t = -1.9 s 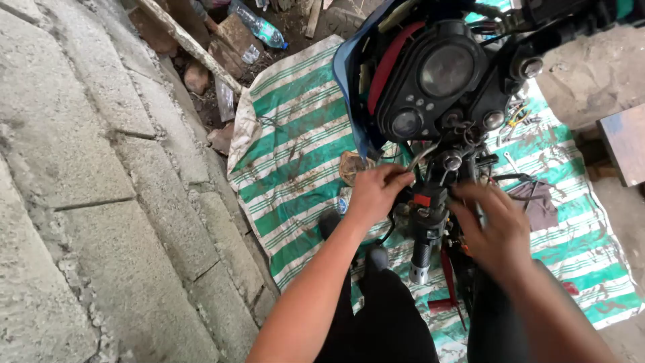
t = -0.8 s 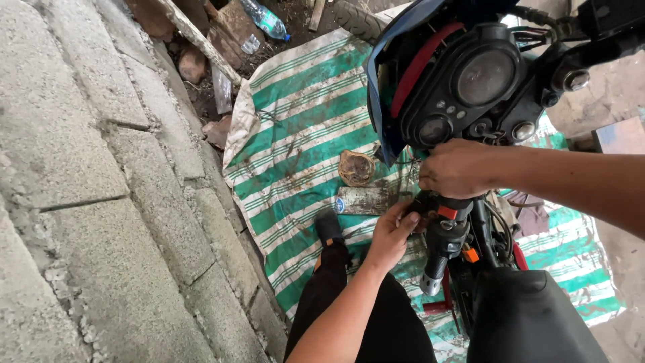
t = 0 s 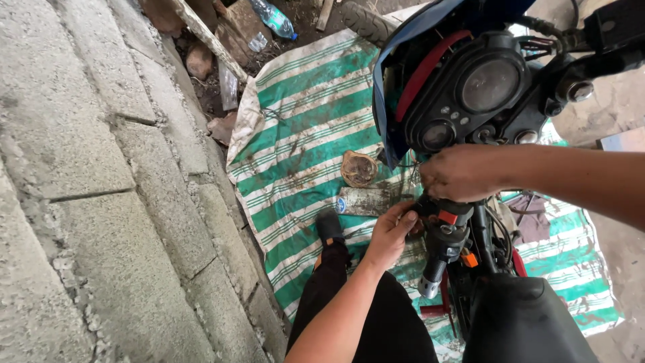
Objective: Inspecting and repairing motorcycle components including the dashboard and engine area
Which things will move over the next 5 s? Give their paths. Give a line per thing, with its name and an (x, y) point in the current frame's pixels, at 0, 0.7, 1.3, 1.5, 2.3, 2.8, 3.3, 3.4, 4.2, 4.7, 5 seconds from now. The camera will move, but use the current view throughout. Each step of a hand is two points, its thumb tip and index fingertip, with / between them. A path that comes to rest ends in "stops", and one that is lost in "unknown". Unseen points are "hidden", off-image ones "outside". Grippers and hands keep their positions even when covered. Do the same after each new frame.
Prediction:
black clutch lever: (417, 210) (413, 218) (409, 227) (406, 228) (416, 216) (419, 214) (415, 214) (417, 214) (410, 231) (412, 231) (416, 225)
clutch cable with metal end: hidden hidden (446, 173) hidden hidden hidden hidden (434, 184) hidden hidden hidden
left hand: (415, 214)/(420, 206) (420, 188)/(424, 181) (418, 183)/(429, 188) (419, 198)/(423, 193) (423, 200)/(426, 192) (421, 205)/(423, 197) (413, 210)/(417, 198) (415, 210)/(419, 198) (433, 202)/(432, 192) (427, 201)/(426, 190) (427, 211)/(428, 198)
right hand: (427, 197)/(433, 193) (428, 205)/(417, 181) (493, 233)/(494, 215) (442, 187)/(432, 175) (446, 195)/(420, 174) (420, 191)/(411, 183) (434, 183)/(420, 182) (442, 186)/(422, 179) (433, 193)/(419, 185) (430, 195)/(415, 184) (425, 195)/(425, 189)

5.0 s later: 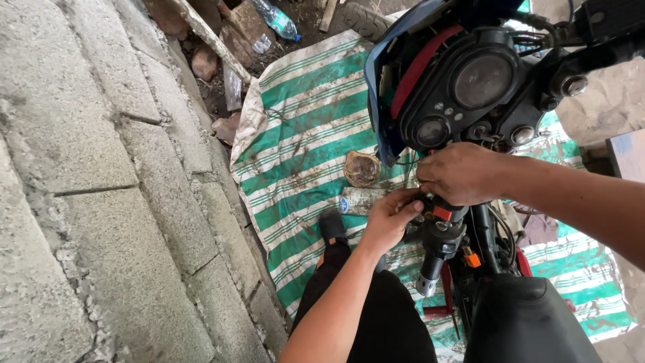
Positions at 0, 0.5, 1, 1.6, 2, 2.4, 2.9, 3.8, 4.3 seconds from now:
black clutch lever: (412, 219) (418, 207) (417, 209) (405, 216) (402, 219) (405, 219) hidden hidden hidden
left hand: (423, 204)/(424, 192) (421, 203)/(422, 194) (421, 208)/(422, 200) (406, 227)/(409, 210) (398, 214)/(404, 203) (420, 187)/(426, 180) (436, 199)/(427, 185) (421, 197)/(420, 186) (419, 191)/(423, 182)

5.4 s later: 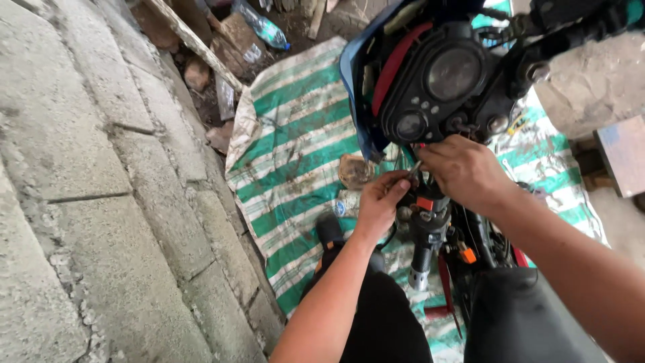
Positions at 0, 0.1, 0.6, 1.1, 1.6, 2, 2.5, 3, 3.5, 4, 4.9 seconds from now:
black clutch lever: (394, 220) (392, 220) (392, 212) (388, 214) (392, 220) (402, 199) (388, 215) (391, 219) (392, 218) (394, 200) (399, 197)
clutch cable with metal end: (415, 167) (416, 165) (424, 156) (414, 151) hidden hidden hidden (425, 160) (413, 179) hidden hidden
left hand: (410, 181)/(412, 174) (409, 176)/(414, 171) (411, 173)/(413, 172) (396, 173)/(401, 166) (405, 191)/(406, 184) (411, 196)/(413, 189) (401, 177)/(409, 170) (414, 182)/(412, 176) (405, 189)/(402, 180) (406, 200)/(407, 190) (405, 196)/(407, 188)
right hand: (424, 160)/(418, 158) (422, 160)/(417, 155) (478, 163)/(472, 137) (438, 230)/(441, 212) (404, 178)/(413, 170) (400, 180)/(408, 177) (405, 177)/(404, 177) (456, 200)/(450, 189) (410, 168)/(402, 162) (406, 176)/(396, 166) (403, 179)/(397, 176)

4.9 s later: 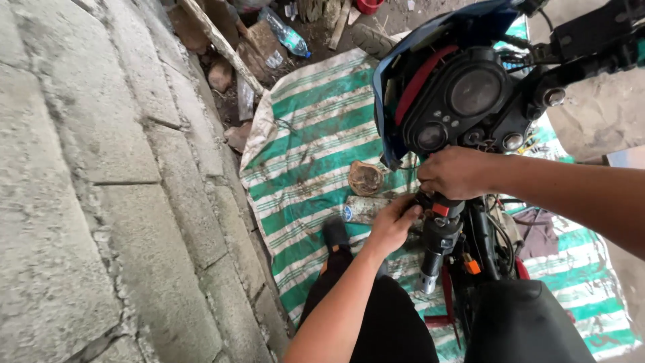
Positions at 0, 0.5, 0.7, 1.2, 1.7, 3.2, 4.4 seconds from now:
black clutch lever: (414, 205) (405, 222) (418, 200) (414, 200) (414, 212) (415, 203) (405, 211)
left hand: (420, 204)/(421, 196) (411, 195)/(415, 187) (423, 200)/(422, 191) (412, 196)/(417, 190) (426, 186)/(427, 185) (413, 201)/(420, 205) (399, 212)/(409, 206)
right hand: (419, 187)/(413, 185) (415, 178)/(426, 187) (416, 183)/(417, 184) (413, 178)/(423, 184) (481, 240)/(477, 224) (427, 196)/(402, 179) (419, 191)/(417, 186)

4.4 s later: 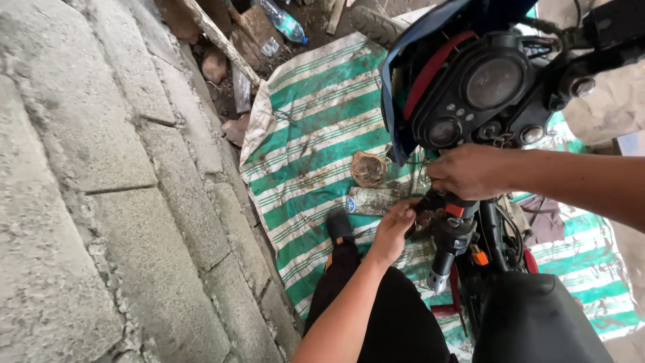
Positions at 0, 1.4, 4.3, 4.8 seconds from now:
left hand: (410, 210)/(421, 203) (407, 214)/(405, 200) outside outside
right hand: (433, 188)/(429, 183) (481, 189)/(469, 166) outside unknown

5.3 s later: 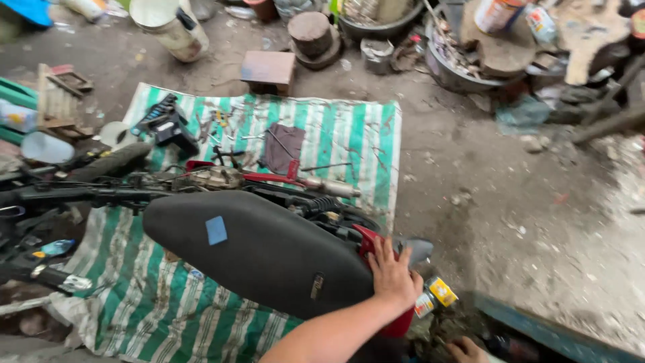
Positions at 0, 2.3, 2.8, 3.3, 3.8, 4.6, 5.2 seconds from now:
clutch cable with metal end: hidden hidden hidden hidden hidden (211, 160) (226, 175)
left hand: (414, 276)/(410, 247) (402, 108)/(414, 122) (328, 77)/(312, 93) (283, 79)/(283, 85) (210, 89)/(215, 94) (238, 168)/(237, 171) (239, 178)/(236, 180)
right hand: (446, 341)/(448, 341) (424, 42)/(422, 40) (285, 1)/(292, 2) (233, 35)/(234, 38) (201, 107)/(203, 108) (208, 156)/(210, 157) (222, 174)/(217, 172)

